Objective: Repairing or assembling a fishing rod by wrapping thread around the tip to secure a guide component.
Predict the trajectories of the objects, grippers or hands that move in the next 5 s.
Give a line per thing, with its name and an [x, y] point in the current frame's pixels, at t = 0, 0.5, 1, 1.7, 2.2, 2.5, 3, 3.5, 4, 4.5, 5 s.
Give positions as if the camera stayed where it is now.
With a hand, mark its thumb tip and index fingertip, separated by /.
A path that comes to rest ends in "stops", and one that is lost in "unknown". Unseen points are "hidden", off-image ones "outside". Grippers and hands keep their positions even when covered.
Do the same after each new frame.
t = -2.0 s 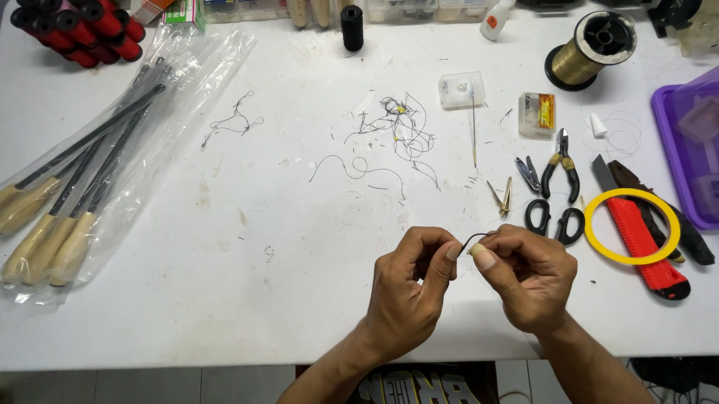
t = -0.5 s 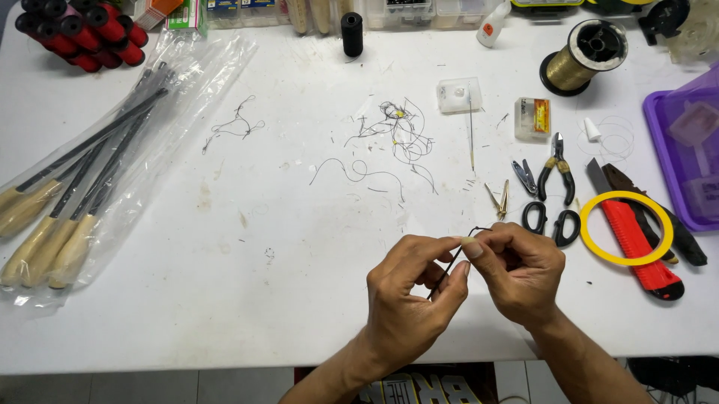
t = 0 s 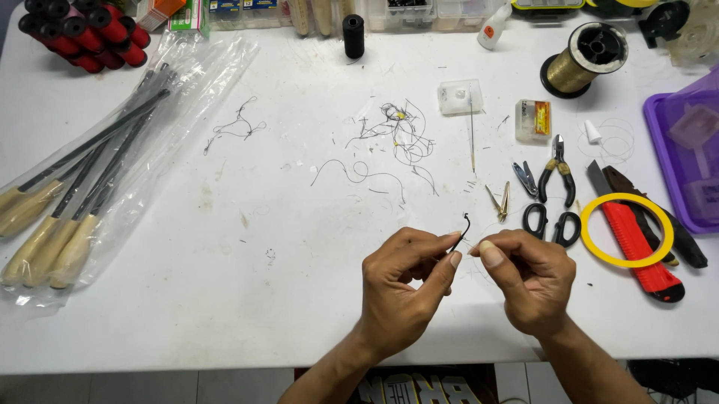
thin black fishing rod: [452, 249] [453, 248] [457, 245] [458, 249] [460, 249] [460, 250] [463, 253] [467, 251] [467, 248] [455, 240] [465, 244]
fine translucent wrapping thread: [466, 252] [481, 251] [483, 251] [481, 251] [483, 253] [481, 251] [485, 253] [485, 256] [491, 256] [495, 272] [498, 273]
left hand: [455, 256]/[460, 235] [454, 258]/[461, 240] [453, 257]/[463, 245] [458, 260]/[455, 255] [455, 256]/[462, 256] [452, 254]/[465, 256] [461, 261]/[465, 260] [472, 262]/[471, 259] [480, 260]/[477, 249] [466, 249]/[465, 245] [477, 251]/[471, 253]
right hand: [491, 249]/[477, 255] [504, 257]/[503, 260] [510, 256]/[509, 259] [506, 260]/[506, 263] [509, 256]/[509, 261] [505, 259]/[505, 264] [508, 259]/[508, 260] [506, 260]/[504, 265] [504, 254]/[501, 256] [566, 222]/[567, 210] [488, 202]/[502, 195]

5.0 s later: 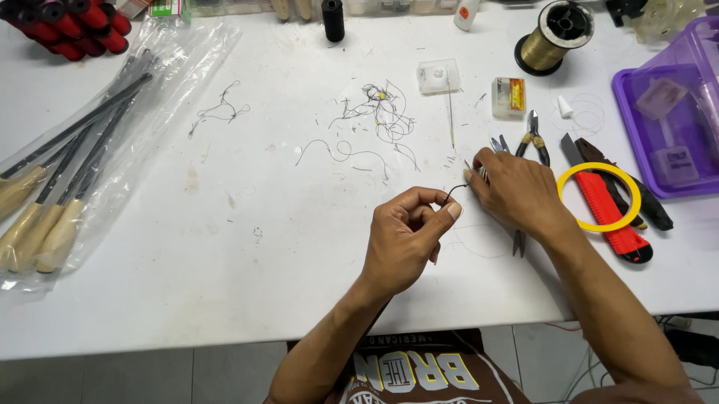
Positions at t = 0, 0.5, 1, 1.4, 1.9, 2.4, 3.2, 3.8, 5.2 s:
metal nail clipper: [479, 173] [509, 173] [499, 212] [486, 209] [501, 206] [489, 166] [473, 189] stops
left hand: [456, 207]/[452, 212] [453, 205]/[451, 211] [454, 203]/[450, 208] [450, 203]/[452, 207] stops
right hand: [469, 173]/[483, 167] [504, 182]/[524, 192] [449, 206]/[473, 162] [437, 199]/[449, 156] [455, 191]/[487, 169] [499, 176]/[485, 166] [468, 213]/[507, 185] [465, 209]/[505, 186] [464, 216]/[502, 187]

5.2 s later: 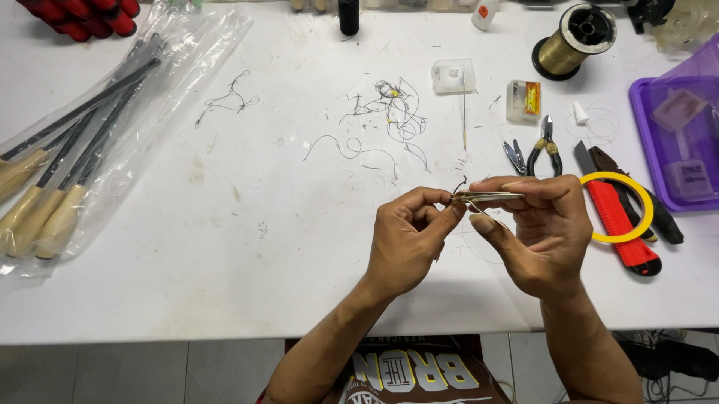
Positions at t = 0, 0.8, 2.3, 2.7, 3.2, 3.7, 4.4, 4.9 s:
thin black fishing rod: [453, 198] [451, 197] [450, 195] [451, 195] [449, 200] [447, 205] [443, 213] [449, 208]
metal nail clipper: [488, 199] [485, 198] [485, 205] [485, 205] [534, 169] [476, 203] [480, 196] [480, 196]
left hand: [463, 203]/[460, 211] [460, 202]/[459, 211] [461, 204]/[458, 211] [462, 203]/[458, 211] [461, 206]/[456, 213] [461, 212]/[458, 209] [461, 218]/[458, 211] [453, 216]/[449, 212]
right hand: [479, 223]/[521, 196] [479, 220]/[513, 187] [483, 229]/[514, 202] [482, 231]/[515, 203] [529, 184]/[572, 162] [471, 191]/[481, 183] [490, 217]/[487, 220] [502, 223]/[498, 224]

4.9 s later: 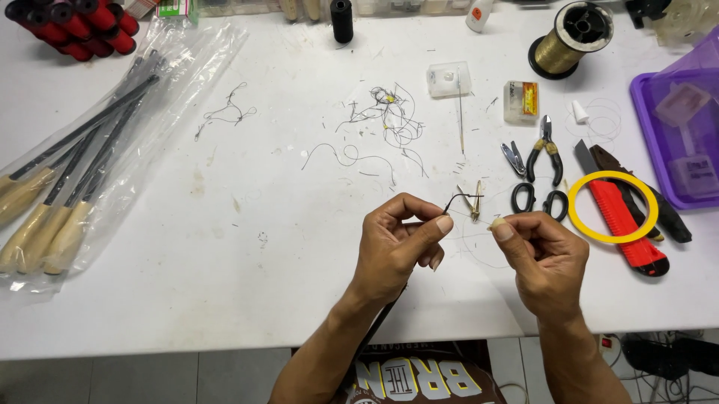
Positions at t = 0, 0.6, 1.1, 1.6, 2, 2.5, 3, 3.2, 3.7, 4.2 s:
thin black fishing rod: [443, 214] [449, 211] [449, 218] [456, 215] [457, 216] [464, 221] [453, 216] [451, 215] [447, 223] [450, 221]
fine translucent wrapping thread: [474, 226] [478, 225] [479, 224] [478, 224] [477, 224] [489, 213] [479, 222] stops
left hand: [446, 222]/[443, 218] [448, 217]/[456, 220] [458, 226]/[442, 226] [458, 224]/[459, 219] [462, 225]/[455, 227] [469, 232]/[460, 234] [456, 224]/[456, 227] [454, 223]/[453, 228] [458, 233]/[450, 223] [459, 228]/[454, 201]
right hand: [497, 227]/[494, 228] [504, 221]/[502, 227] [505, 221]/[503, 227] [500, 219]/[497, 225] [497, 216]/[495, 223] [515, 191]/[505, 203] [503, 229]/[510, 222] [506, 224]/[515, 216] stops

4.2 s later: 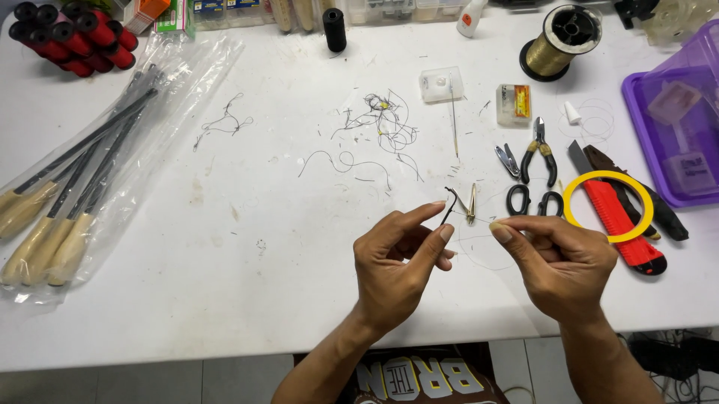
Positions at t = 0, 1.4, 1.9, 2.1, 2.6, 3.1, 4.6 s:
left hand: [449, 232]/[443, 206] [443, 233]/[444, 225] [438, 228]/[441, 222] [435, 228]/[441, 222] [435, 229]/[443, 227] [443, 233]/[441, 232] [451, 230]/[458, 229]
right hand: [497, 229]/[507, 219] [480, 256]/[491, 246] [489, 241]/[505, 234] [491, 239]/[507, 231] [495, 232]/[510, 227] [497, 234]/[511, 227] [486, 230]/[500, 225]

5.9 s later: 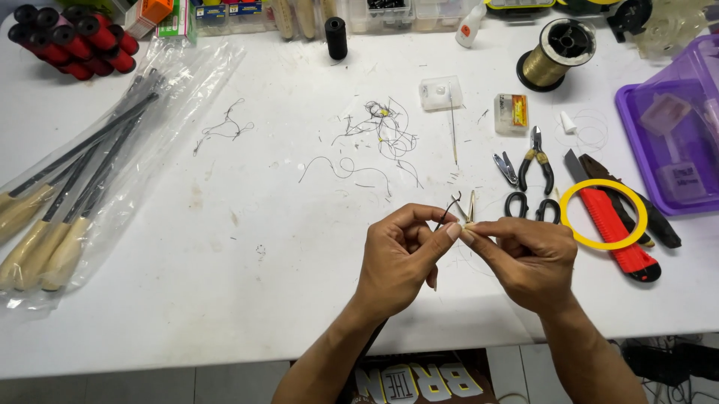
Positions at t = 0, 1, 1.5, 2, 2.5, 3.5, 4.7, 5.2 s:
thin black fishing rod: [437, 228] [425, 219] stops
long thin metal needle: [453, 127] [454, 114] [471, 109] [470, 109] [482, 112] [476, 235] [474, 103] [483, 105]
fine translucent wrapping thread: [461, 228] [467, 244] stops
left hand: [453, 229]/[451, 222] [438, 220]/[439, 218] [440, 220]/[440, 217] [441, 220]/[440, 219] [441, 222]/[441, 220] [443, 218]/[444, 227] [440, 225]/[442, 222] [443, 219]/[441, 227]
right hand: [466, 235]/[467, 228] [457, 128]/[461, 131] [481, 111]/[479, 116] [478, 110]/[478, 115] [492, 111]/[490, 118] [504, 245]/[512, 239] [481, 103]/[485, 105] [486, 103]/[490, 108]

